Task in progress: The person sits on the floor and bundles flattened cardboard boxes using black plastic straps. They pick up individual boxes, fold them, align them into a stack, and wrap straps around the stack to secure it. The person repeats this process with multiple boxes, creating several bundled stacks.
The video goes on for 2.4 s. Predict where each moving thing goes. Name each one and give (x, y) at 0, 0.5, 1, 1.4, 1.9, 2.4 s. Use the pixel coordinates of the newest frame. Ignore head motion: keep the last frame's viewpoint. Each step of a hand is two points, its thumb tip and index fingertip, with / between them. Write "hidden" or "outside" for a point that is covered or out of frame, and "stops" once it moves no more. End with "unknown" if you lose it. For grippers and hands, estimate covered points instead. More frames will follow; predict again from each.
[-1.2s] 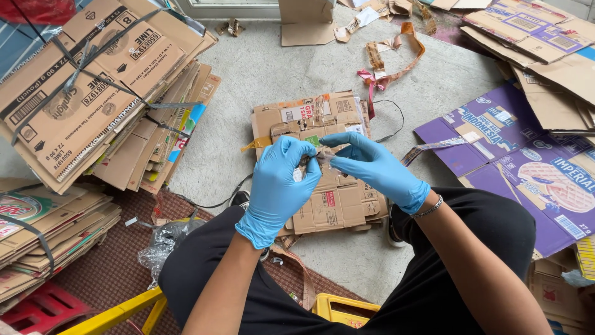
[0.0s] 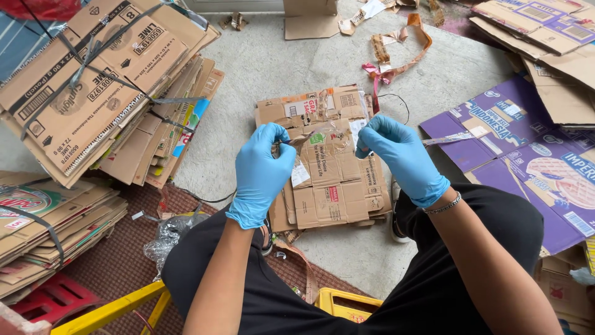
right hand: (362, 129)/(360, 138) (355, 135)/(375, 159) (355, 130)/(355, 137) (333, 154)/(332, 134) (336, 152)/(349, 159) (338, 152)/(354, 167)

